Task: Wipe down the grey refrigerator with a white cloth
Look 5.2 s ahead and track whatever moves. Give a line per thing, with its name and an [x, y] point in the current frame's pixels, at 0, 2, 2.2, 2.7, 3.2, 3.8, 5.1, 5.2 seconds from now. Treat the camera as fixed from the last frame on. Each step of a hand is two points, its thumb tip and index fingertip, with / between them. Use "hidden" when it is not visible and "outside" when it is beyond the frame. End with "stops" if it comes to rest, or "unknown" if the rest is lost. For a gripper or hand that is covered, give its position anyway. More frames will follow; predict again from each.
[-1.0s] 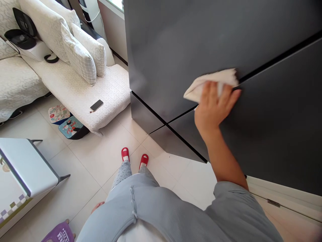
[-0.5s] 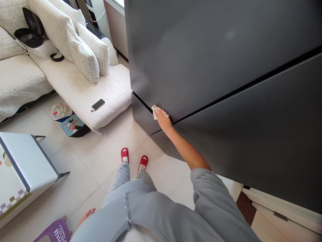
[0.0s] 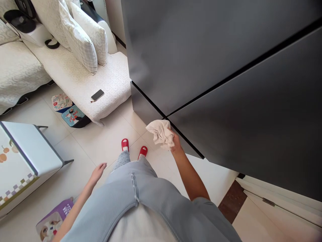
white cloth: [161, 133] [210, 81] [173, 104] [198, 68] [221, 77] [275, 17] hidden outside
right hand: [166, 127]/[157, 127] [248, 144]/[305, 150] [247, 144]/[295, 151] [242, 140]/[285, 146] [243, 139]/[283, 143] [241, 139]/[279, 142] [242, 138]/[277, 141] [242, 138]/[276, 140]

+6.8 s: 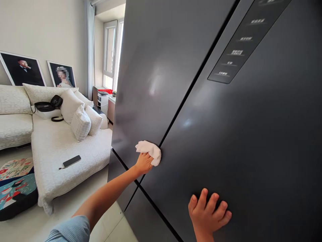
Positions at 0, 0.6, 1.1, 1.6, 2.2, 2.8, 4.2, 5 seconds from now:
white cloth: [150, 151] [161, 109] [155, 158] [170, 149] [164, 160] [182, 161] [161, 180] [158, 165]
left hand: [154, 159]/[158, 154] [169, 118]/[173, 106] [155, 169]/[160, 161] [166, 156]/[177, 149] [161, 167]/[169, 160] [177, 167]/[189, 161] [156, 183]/[164, 182] [157, 173]/[163, 165]

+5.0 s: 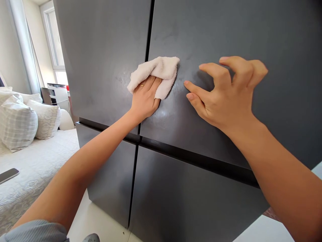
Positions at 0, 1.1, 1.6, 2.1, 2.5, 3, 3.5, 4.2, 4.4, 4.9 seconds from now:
white cloth: [157, 73] [158, 105] [147, 132] [135, 197] [143, 200] [187, 161] [160, 126] [162, 92] [166, 77] [159, 129]
left hand: [160, 88]/[164, 75] [155, 115]/[162, 107] [144, 143]/[152, 142] [123, 166]/[141, 177] [139, 186]/[138, 188] [154, 148]/[155, 133] [139, 149]/[138, 137] [126, 145]/[130, 141] stops

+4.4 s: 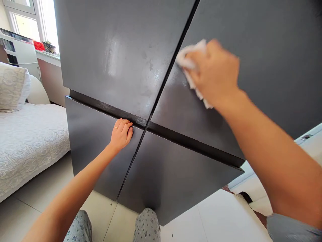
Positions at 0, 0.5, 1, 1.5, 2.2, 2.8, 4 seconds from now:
white cloth: [193, 64] [169, 117] [172, 120] [186, 130] [193, 129] [192, 129] [174, 99]
left hand: [130, 128]/[133, 125] [131, 128]/[133, 125] [131, 128]/[133, 125] [133, 128]/[136, 125] [157, 123]/[163, 115] [159, 126]/[164, 119] [128, 183]/[124, 189]
right hand: [188, 71]/[187, 61] [171, 112]/[171, 114] [172, 124]/[168, 124] [177, 126]/[182, 123] [189, 131]/[187, 121] [187, 132]/[185, 121] [167, 98]/[174, 95]

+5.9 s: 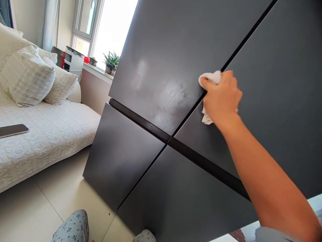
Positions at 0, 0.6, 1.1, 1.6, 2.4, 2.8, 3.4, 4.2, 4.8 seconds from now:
white cloth: hidden [184, 96] [154, 107] [174, 138] [169, 132] [226, 183] [164, 151] [165, 146] [148, 144]

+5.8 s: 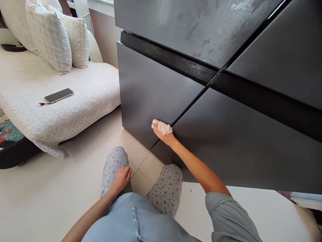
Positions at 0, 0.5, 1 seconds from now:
white cloth: [163, 126] [151, 137] [160, 139]
left hand: [131, 170]/[130, 175] [140, 145]/[141, 140] [150, 129]/[163, 131]
right hand: [156, 127]/[156, 127] [156, 129]/[153, 127] [180, 126]/[172, 122]

